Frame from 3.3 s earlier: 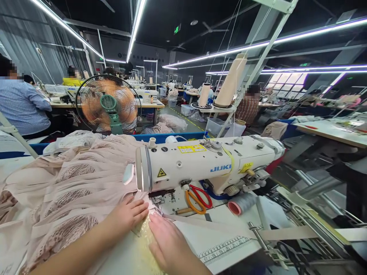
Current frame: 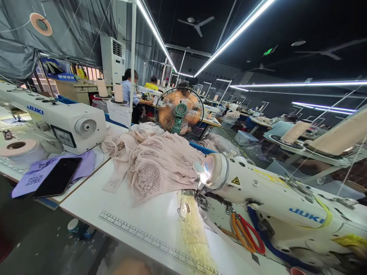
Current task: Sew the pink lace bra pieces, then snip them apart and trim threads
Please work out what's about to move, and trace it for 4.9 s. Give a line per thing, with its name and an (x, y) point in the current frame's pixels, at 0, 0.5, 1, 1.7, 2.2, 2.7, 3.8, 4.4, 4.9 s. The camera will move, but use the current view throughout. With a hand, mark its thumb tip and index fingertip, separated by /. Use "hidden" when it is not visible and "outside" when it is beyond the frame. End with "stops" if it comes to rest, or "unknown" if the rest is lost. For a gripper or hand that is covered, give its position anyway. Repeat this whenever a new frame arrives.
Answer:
pink lace bra piece: hidden outside outside (148, 180) (147, 175) (150, 175) (152, 173) stops

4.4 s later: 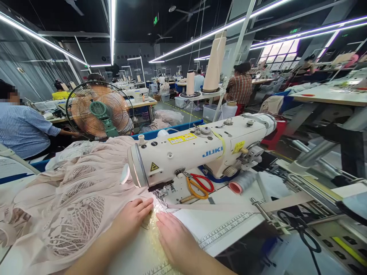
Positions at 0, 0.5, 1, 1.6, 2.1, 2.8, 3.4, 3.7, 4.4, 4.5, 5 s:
pink lace bra piece: (79, 225) (80, 221) (73, 232) outside outside (78, 250) (75, 260) (74, 258) (82, 257) (82, 255) (80, 252)
left hand: (142, 213)/(155, 206) (138, 205)/(150, 198) (88, 258)/(108, 235) (74, 233)/(80, 240) (124, 206)/(131, 200) (147, 221)/(155, 212) (151, 215)/(152, 202) (151, 215)/(153, 202) (151, 216)/(153, 204) (152, 216)/(153, 204) (151, 213)/(153, 201)
right hand: (159, 235)/(154, 223) (149, 249)/(143, 240) unknown

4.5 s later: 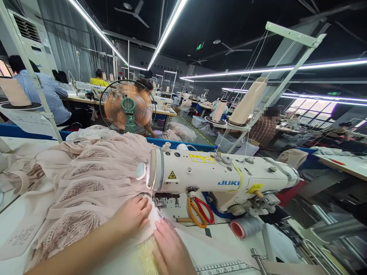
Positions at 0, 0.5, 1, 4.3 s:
left hand: (146, 219)/(151, 208) (146, 216)/(151, 205) (146, 230)/(155, 225) unknown
right hand: (155, 249)/(153, 231) (156, 248)/(153, 230) (152, 250)/(151, 223) (140, 227)/(136, 220)

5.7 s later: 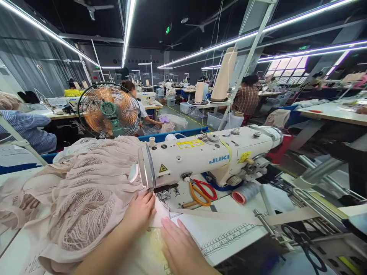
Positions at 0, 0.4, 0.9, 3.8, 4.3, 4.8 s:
pink lace bra piece: (87, 225) (87, 220) (87, 216) (110, 245) (108, 258) (104, 264)
left hand: (153, 208)/(157, 198) (147, 228)/(160, 213) (142, 216)/(157, 211) unknown
right hand: (164, 248)/(157, 229) (150, 241)/(149, 222) (160, 247)/(154, 229) (150, 205)/(148, 201) (137, 242)/(135, 223) (144, 257)/(145, 244)

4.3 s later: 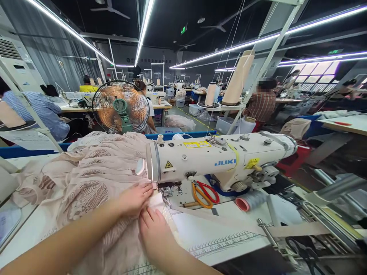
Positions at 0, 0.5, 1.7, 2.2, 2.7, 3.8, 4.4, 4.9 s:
pink lace bra piece: (112, 241) (105, 249) (93, 240) (91, 237) (90, 236) (91, 237) (96, 237) (98, 235)
right hand: (138, 232)/(137, 214) (144, 245)/(145, 234) (171, 225)/(169, 214) (169, 220)/(163, 207) (165, 207)/(163, 210) (170, 229)/(163, 224) (171, 224)/(165, 221) (172, 226)/(164, 217)

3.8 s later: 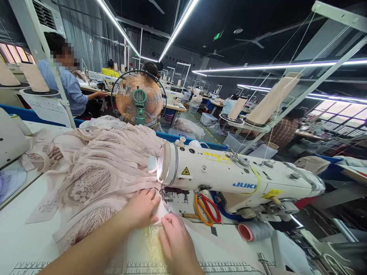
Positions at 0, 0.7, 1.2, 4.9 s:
pink lace bra piece: (92, 222) (98, 222) (101, 220) (117, 188)
left hand: (156, 221)/(160, 201) (157, 215)/(160, 198) (155, 209)/(158, 195) unknown
right hand: (165, 233)/(160, 226) (168, 228)/(162, 223) (168, 231)/(162, 219) outside/(130, 235)

